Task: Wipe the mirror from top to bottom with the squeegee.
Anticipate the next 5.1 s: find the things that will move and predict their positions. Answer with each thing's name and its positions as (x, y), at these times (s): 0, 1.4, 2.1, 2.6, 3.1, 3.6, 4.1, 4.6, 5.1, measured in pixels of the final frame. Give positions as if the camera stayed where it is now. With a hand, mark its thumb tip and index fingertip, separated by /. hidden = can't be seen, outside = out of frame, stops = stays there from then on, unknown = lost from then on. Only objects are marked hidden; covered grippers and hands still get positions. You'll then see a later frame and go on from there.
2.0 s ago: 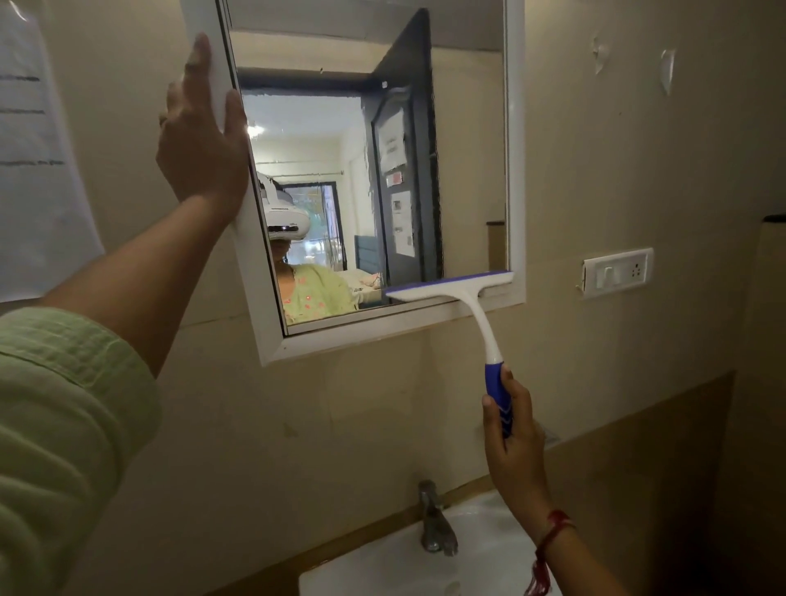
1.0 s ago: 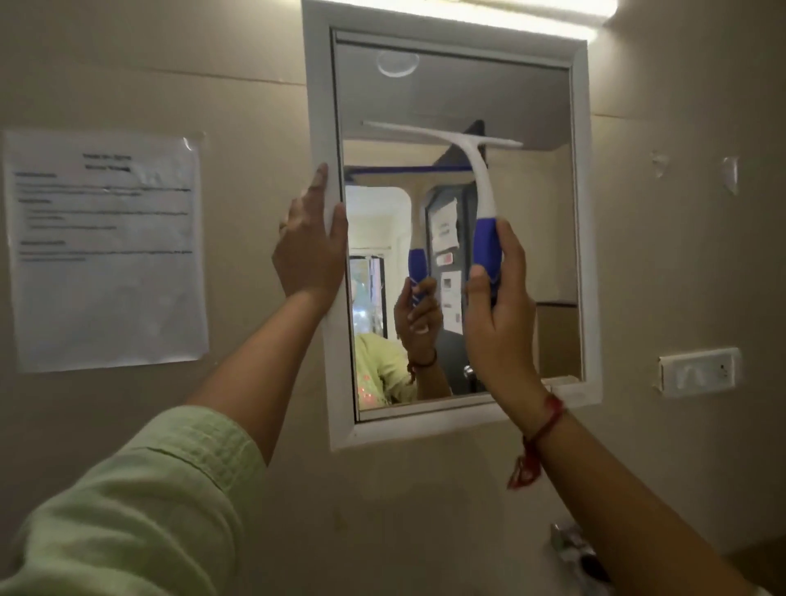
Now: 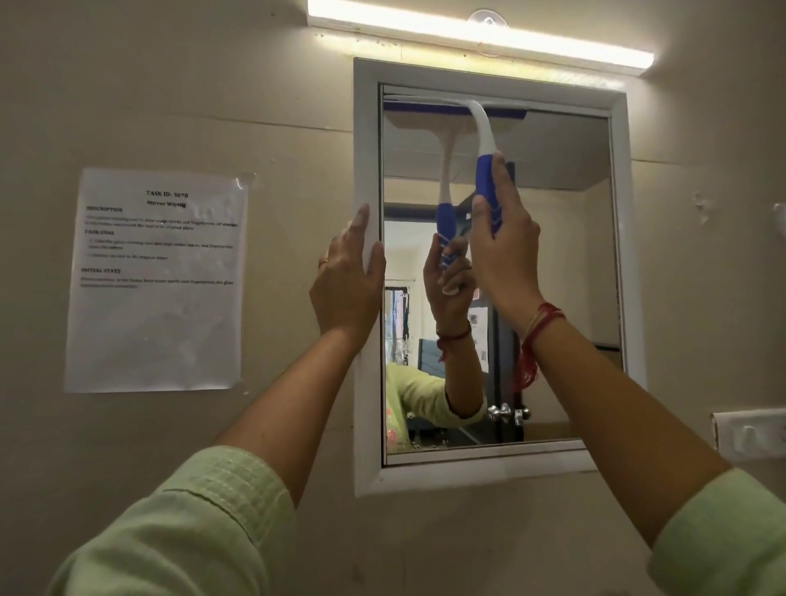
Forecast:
white squeegee with blue handle: (486, 139) (484, 184) (489, 302) (492, 391) (498, 472) (502, 525) (507, 543) (554, 443) (547, 185)
left hand: (380, 241)/(360, 205) (365, 240)/(358, 206) (358, 243)/(356, 207) (362, 239)/(356, 206) (376, 239)/(355, 204) stops
right hand: (481, 198)/(505, 161) (474, 244)/(499, 194) (473, 376)/(500, 320) (476, 477)/(502, 418) (482, 573)/(511, 505) outside/(515, 560) outside/(522, 581) (551, 544)/(581, 478) (545, 246)/(567, 202)

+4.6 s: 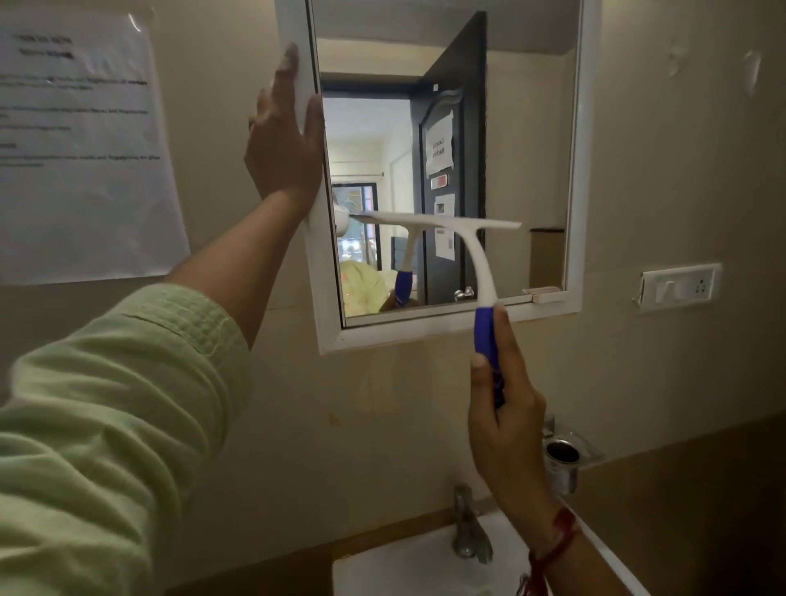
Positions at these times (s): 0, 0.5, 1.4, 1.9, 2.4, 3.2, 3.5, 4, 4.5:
white squeegee with blue handle: (485, 283) outside outside outside (491, 79) (492, 234) (495, 287) (499, 344) (503, 360)
right hand: (477, 361)/(506, 308) (489, 83)/(516, 25) (472, 2)/outside (481, 45)/outside (480, 151)/(511, 89) (481, 305)/(503, 255) (487, 358)/(510, 309) (488, 416)/(510, 365) (498, 436)/(513, 383)

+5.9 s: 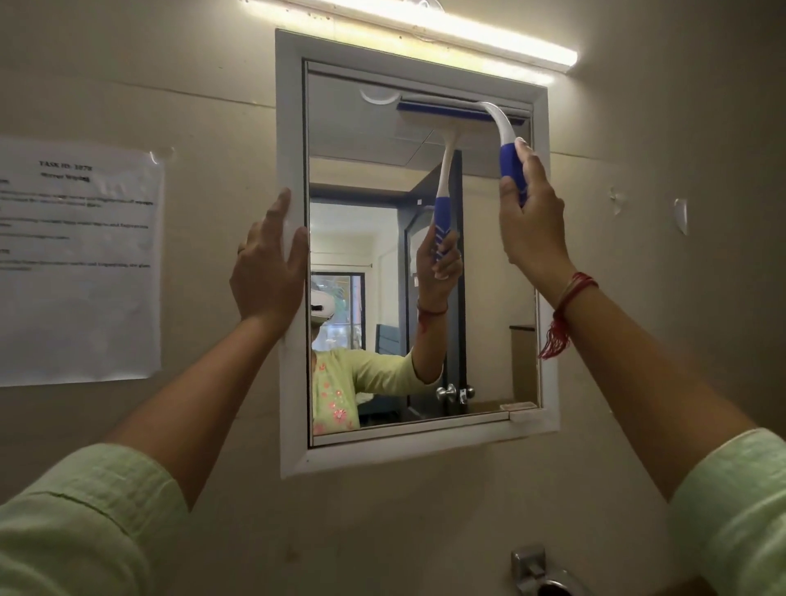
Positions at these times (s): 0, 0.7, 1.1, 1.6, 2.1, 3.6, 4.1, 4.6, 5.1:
white squeegee with blue handle: (506, 131) (509, 125) (511, 162) (512, 250) (515, 320) (556, 445) (560, 275) (512, 139) (515, 134)
right hand: (505, 174)/(522, 140) (507, 165)/(528, 129) (508, 208)/(530, 164) (507, 303)/(528, 258) (508, 381)/(531, 335) (556, 534)/(571, 475) (563, 339)/(580, 296) (515, 194)/(532, 155) (512, 178)/(530, 142)

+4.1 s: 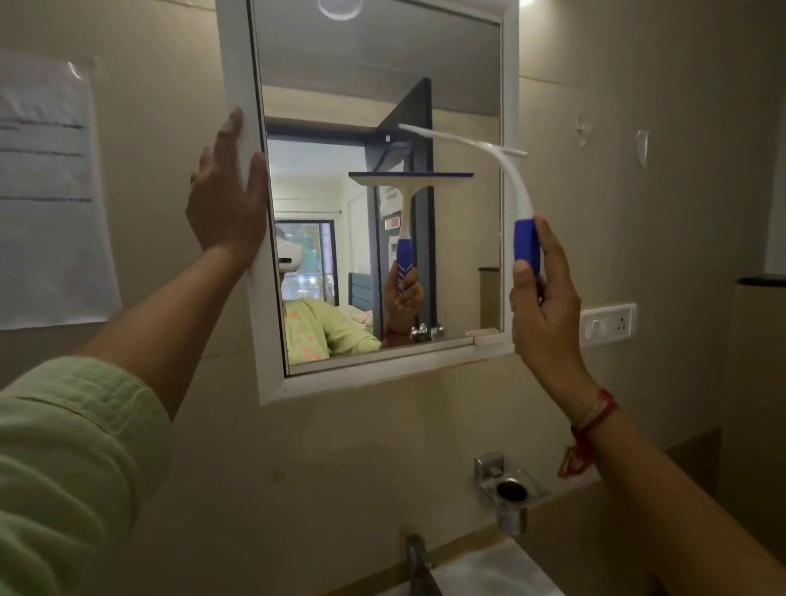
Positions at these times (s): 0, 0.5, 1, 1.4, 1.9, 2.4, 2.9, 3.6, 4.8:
white squeegee with blue handle: (522, 199) (479, 53) (482, 49) (476, 48) (482, 85) (488, 153) (494, 218) (490, 287) (479, 133)
right hand: (522, 261)/(540, 219) (481, 115)/(499, 72) (479, 99)/(498, 59) (473, 101)/(497, 59) (478, 138)/(501, 98) (480, 207)/(506, 166) (486, 273)/(510, 236) (479, 346)/(503, 307) (474, 190)/(499, 151)

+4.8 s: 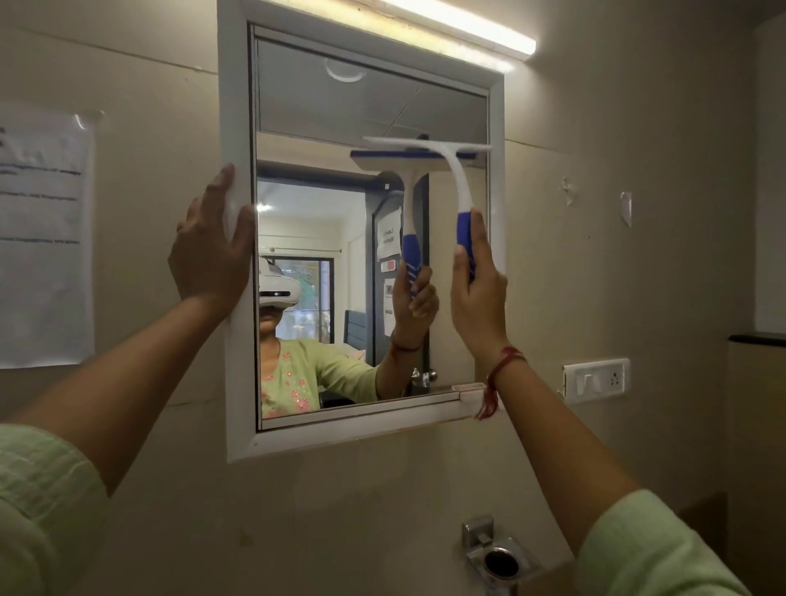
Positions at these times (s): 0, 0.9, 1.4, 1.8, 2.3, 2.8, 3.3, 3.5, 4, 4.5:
white squeegee with blue handle: (463, 193) (470, 196) (479, 291) (479, 346) (476, 404) (467, 389) (464, 316) (464, 332) (464, 372) (465, 416)
right hand: (458, 247)/(483, 210) (464, 247)/(488, 212) (470, 348)/(496, 308) (471, 409)/(495, 370) (467, 474)/(487, 431) (456, 456)/(480, 417) (451, 374)/(477, 337) (448, 391)/(476, 354) (450, 438)/(478, 398) (454, 487)/(478, 443)

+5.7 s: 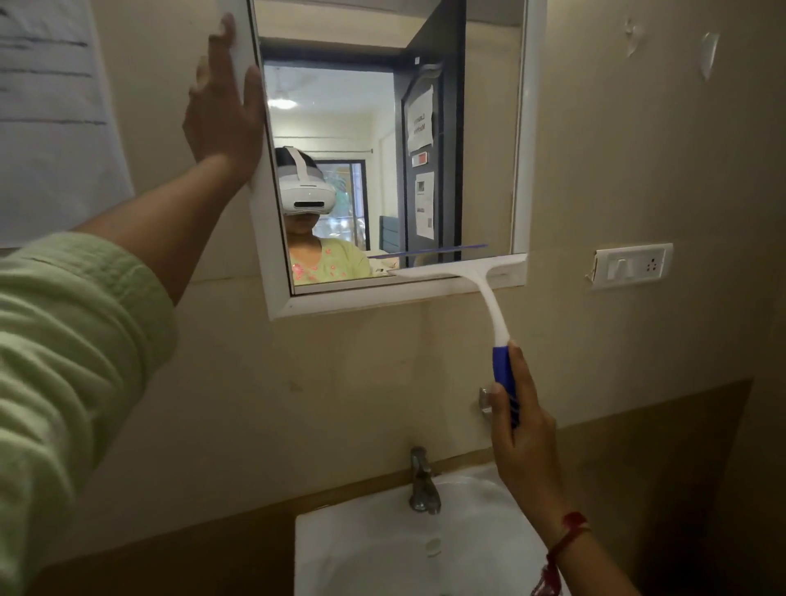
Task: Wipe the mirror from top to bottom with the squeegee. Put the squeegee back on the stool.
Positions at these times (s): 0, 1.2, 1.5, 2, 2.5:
white squeegee with blue handle: (497, 321) outside outside outside outside
left hand: (249, 67)/(221, 17) outside outside outside outside
right hand: (492, 392)/(511, 346) outside outside outside outside

